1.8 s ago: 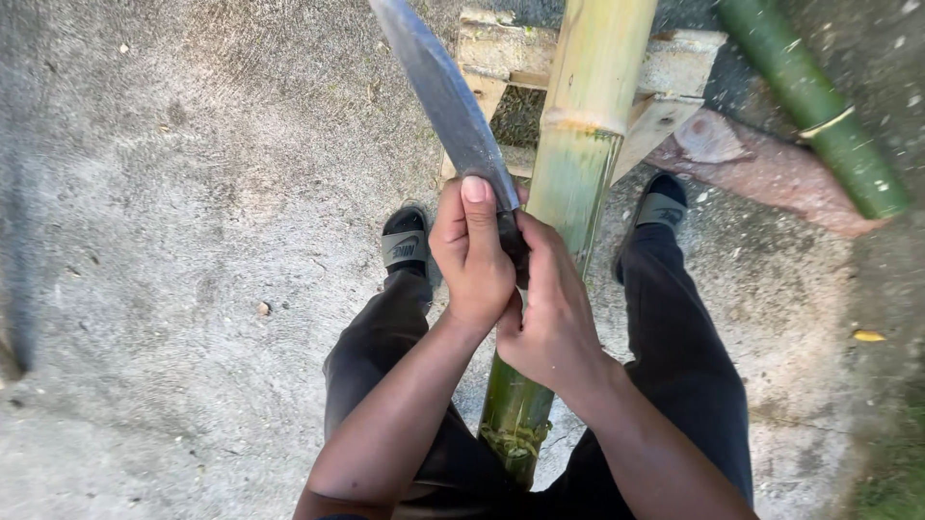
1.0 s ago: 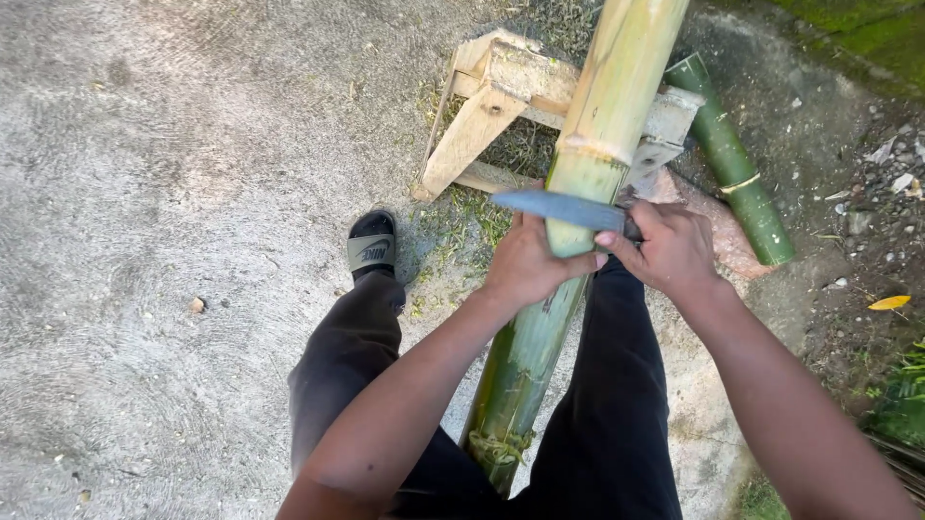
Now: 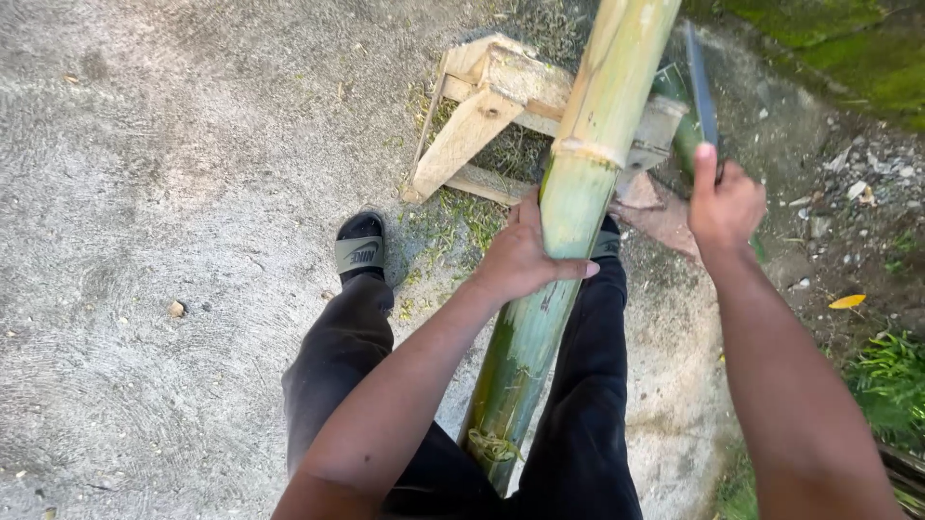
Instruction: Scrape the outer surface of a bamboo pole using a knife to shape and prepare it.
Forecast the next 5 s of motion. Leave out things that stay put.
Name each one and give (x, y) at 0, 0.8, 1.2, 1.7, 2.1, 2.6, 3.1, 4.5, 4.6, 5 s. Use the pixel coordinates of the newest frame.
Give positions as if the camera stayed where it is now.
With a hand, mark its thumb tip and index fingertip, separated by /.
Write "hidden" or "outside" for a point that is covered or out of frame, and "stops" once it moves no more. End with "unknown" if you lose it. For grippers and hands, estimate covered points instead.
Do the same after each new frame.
large knife with dark handle: (705, 116) (606, 193) (642, 138) (621, 173) (624, 173) (654, 145) (616, 165) (681, 84) (657, 120) (616, 166)
left hand: (597, 273)/(533, 181) (607, 273)/(542, 180) (603, 269)/(536, 178) (603, 272)/(545, 179) (598, 270)/(537, 176) (599, 272)/(539, 178) (599, 271)/(562, 190) (598, 271)/(539, 180) stops
right hand: (689, 161)/(697, 199) (628, 212)/(668, 221) (646, 191)/(679, 211) (629, 205)/(681, 213) (640, 201)/(676, 212) (667, 182)/(692, 203) (630, 190)/(662, 200) (674, 154)/(698, 182) (676, 161)/(709, 188) (646, 201)/(692, 211)

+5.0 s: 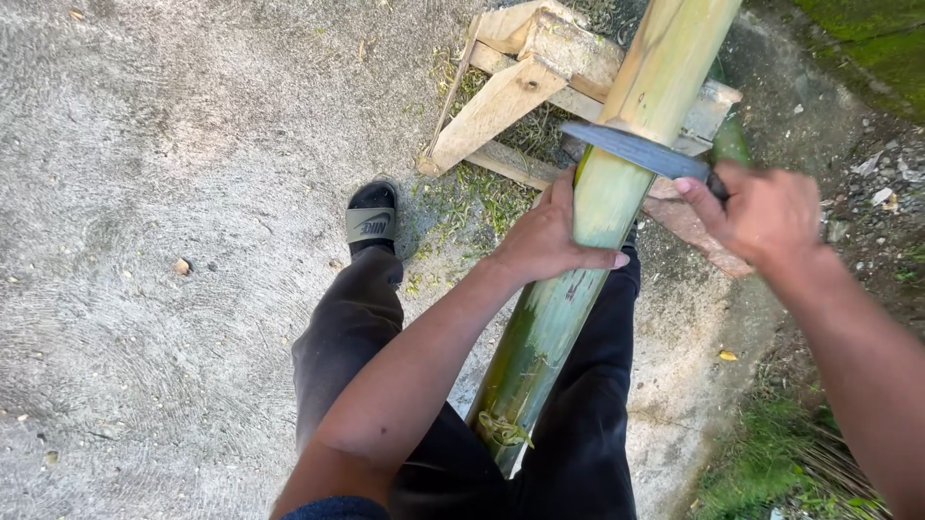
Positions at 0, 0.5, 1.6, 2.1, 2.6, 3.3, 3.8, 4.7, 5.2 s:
large knife with dark handle: (650, 156) (610, 195) (649, 162) (711, 110) (624, 195) (711, 98) (828, 140) (652, 234) (669, 223)
left hand: (627, 264)/(571, 162) (623, 266)/(578, 166) (618, 263)/(568, 158) (618, 268)/(568, 154) (615, 267)/(571, 160) (618, 266)/(569, 152) (624, 256)/(570, 153) (626, 159)/(597, 94) (572, 406)/(551, 297)
right hand: (678, 198)/(721, 212) (647, 206)/(698, 218) (652, 202)/(665, 214) (703, 144)/(694, 187) (645, 209)/(665, 227) (684, 160)/(686, 191) (812, 162)/(758, 192) (619, 232)/(613, 256) (652, 214)/(639, 234)

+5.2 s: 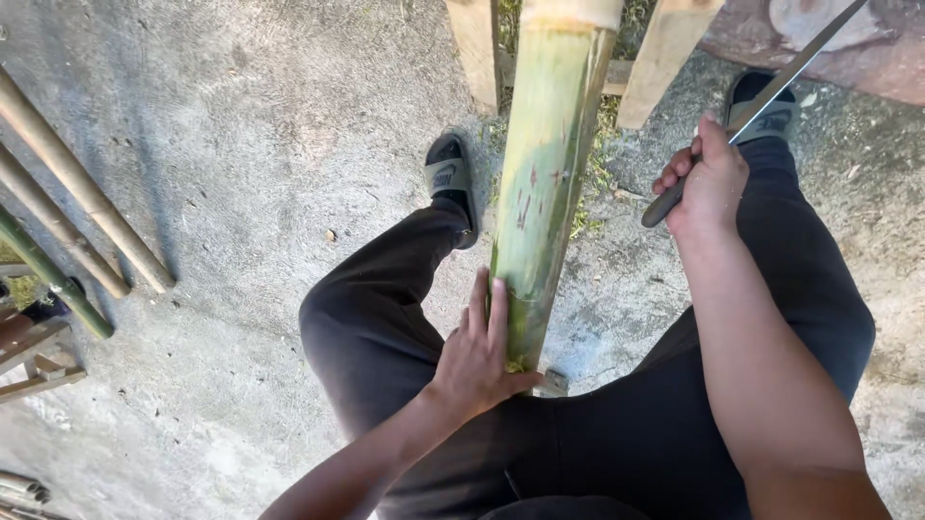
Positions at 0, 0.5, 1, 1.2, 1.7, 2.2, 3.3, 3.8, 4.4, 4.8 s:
large knife with dark handle: (752, 118) (763, 112) (771, 94) (769, 93) (774, 83) (658, 99) (589, 250) (620, 236) (637, 184) (654, 178)
left hand: (551, 365)/(495, 249) (566, 299)/(526, 232) (573, 131)/(525, 62) (591, 203)/(568, 130) (569, 146)/(511, 97) (562, 213)/(497, 164) (421, 154)/(491, 154) (422, 155)/(486, 154) (416, 154)/(474, 148) (415, 156)/(471, 145)
right hand: (715, 114)/(705, 148) (715, 119)/(707, 154) (764, 122)/(706, 139) (762, 119)/(706, 140) (765, 116)/(701, 142) (640, 159)/(630, 185) (603, 247)/(662, 234) (637, 230)/(704, 225) (653, 199)/(720, 199) (661, 216)/(746, 215)

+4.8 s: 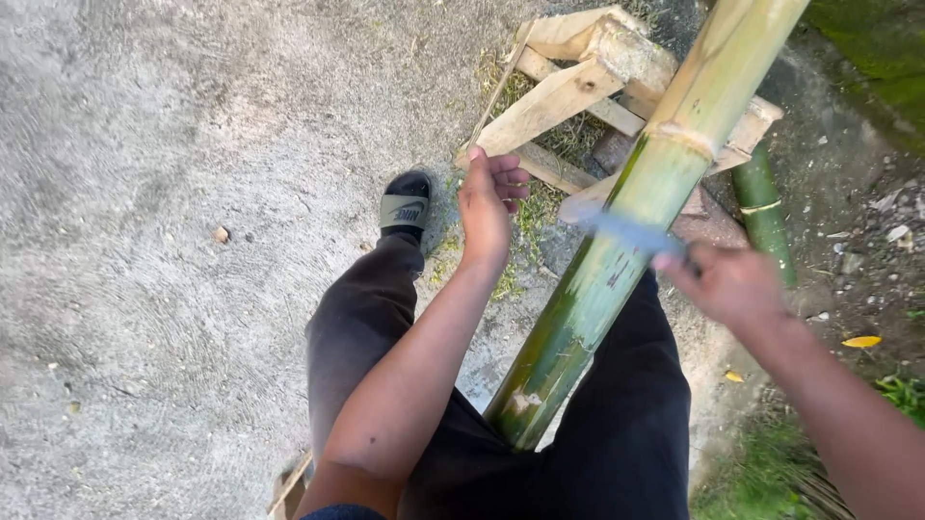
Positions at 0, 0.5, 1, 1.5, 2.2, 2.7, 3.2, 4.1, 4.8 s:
large knife with dark handle: (647, 240) (669, 189) (674, 158) (694, 164) (678, 235) (659, 255) (716, 133) (654, 203) (667, 141)
left hand: (473, 149)/(518, 161) (471, 147)/(505, 147) (480, 146)/(509, 151) (481, 148)/(510, 156) (492, 145)/(520, 155) (496, 144)/(523, 154) (490, 142)/(517, 152) stops
right hand: (661, 268)/(697, 280) (665, 236)/(719, 257) (665, 214)/(735, 241) (690, 231)/(735, 238) (710, 252)/(750, 266) (688, 255)/(721, 262) (706, 191)/(747, 224) (670, 200)/(751, 212) (682, 172)/(770, 193)

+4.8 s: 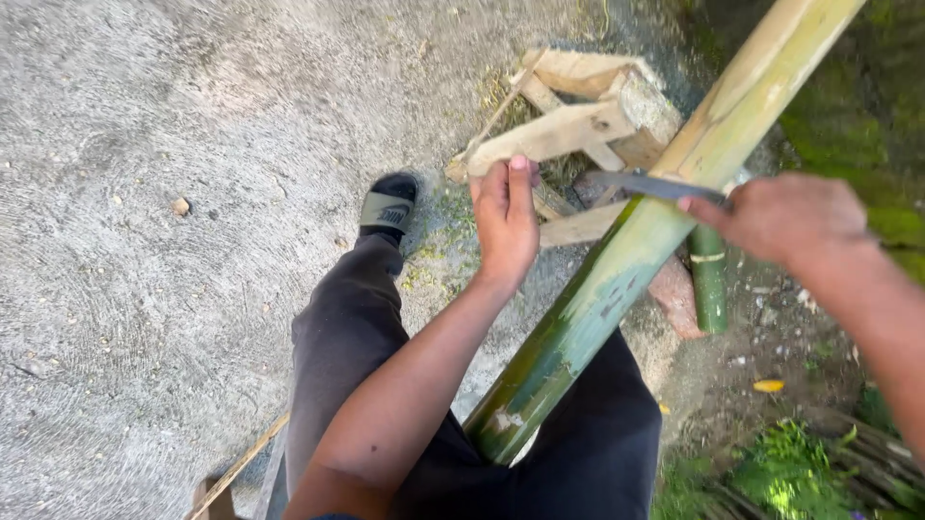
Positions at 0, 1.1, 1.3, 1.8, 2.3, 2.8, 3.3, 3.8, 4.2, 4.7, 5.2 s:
large knife with dark handle: (672, 189) (747, 284) (688, 297) (663, 242) (678, 245) (740, 270) (706, 200) (687, 177) (686, 176) (681, 176) (655, 203)
left hand: (520, 161)/(537, 177) (588, 221)/(574, 200) (633, 279)/(613, 204) (741, 164)/(725, 81) (706, 307)/(676, 277) (719, 288)/(675, 282) (741, 210)/(703, 173) (728, 170)/(680, 174) (734, 171)/(683, 169) (732, 165)/(684, 168) (699, 190)/(656, 194)
right hand: (685, 220)/(755, 250) (716, 287)/(694, 312) (642, 292)/(632, 313) (655, 260)/(629, 268) (654, 272)/(638, 270) (673, 301)/(651, 285) (740, 185)/(716, 206) (716, 166)/(686, 183) (717, 166)/(690, 181) (708, 168)/(689, 179) (687, 190)/(662, 204)

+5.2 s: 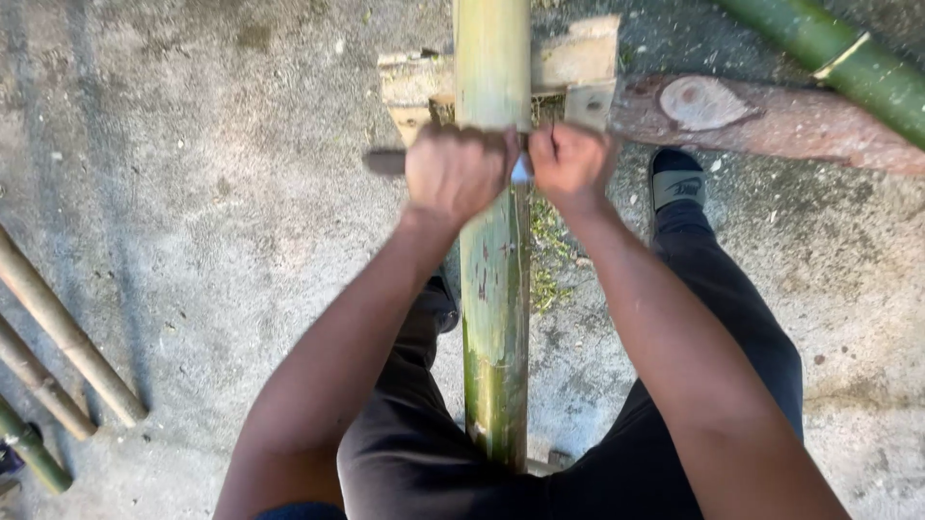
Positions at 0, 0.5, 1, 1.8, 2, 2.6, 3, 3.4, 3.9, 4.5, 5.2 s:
large knife with dark handle: (503, 165) (504, 138) (506, 137) (505, 149) (504, 126) (507, 160) (504, 161) (506, 164) (505, 139) (502, 118) (500, 163)
left hand: (514, 125)/(477, 168) (515, 94)/(477, 142) (517, 86)/(479, 136) (515, 105)/(481, 146) (513, 91)/(478, 139) (519, 121)/(484, 156) (513, 119)/(483, 157) (514, 122)/(480, 163) (512, 102)/(481, 137) (508, 86)/(478, 128) (506, 125)/(476, 163)
right hand: (548, 113)/(543, 144) (548, 96)/(544, 121) (549, 87)/(547, 120) (548, 96)/(548, 126) (547, 98)/(549, 127) (548, 111)/(548, 146) (547, 112)/(544, 141) (545, 117)/(542, 146) (547, 97)/(545, 120) (543, 77)/(544, 108) (540, 118)/(541, 147)

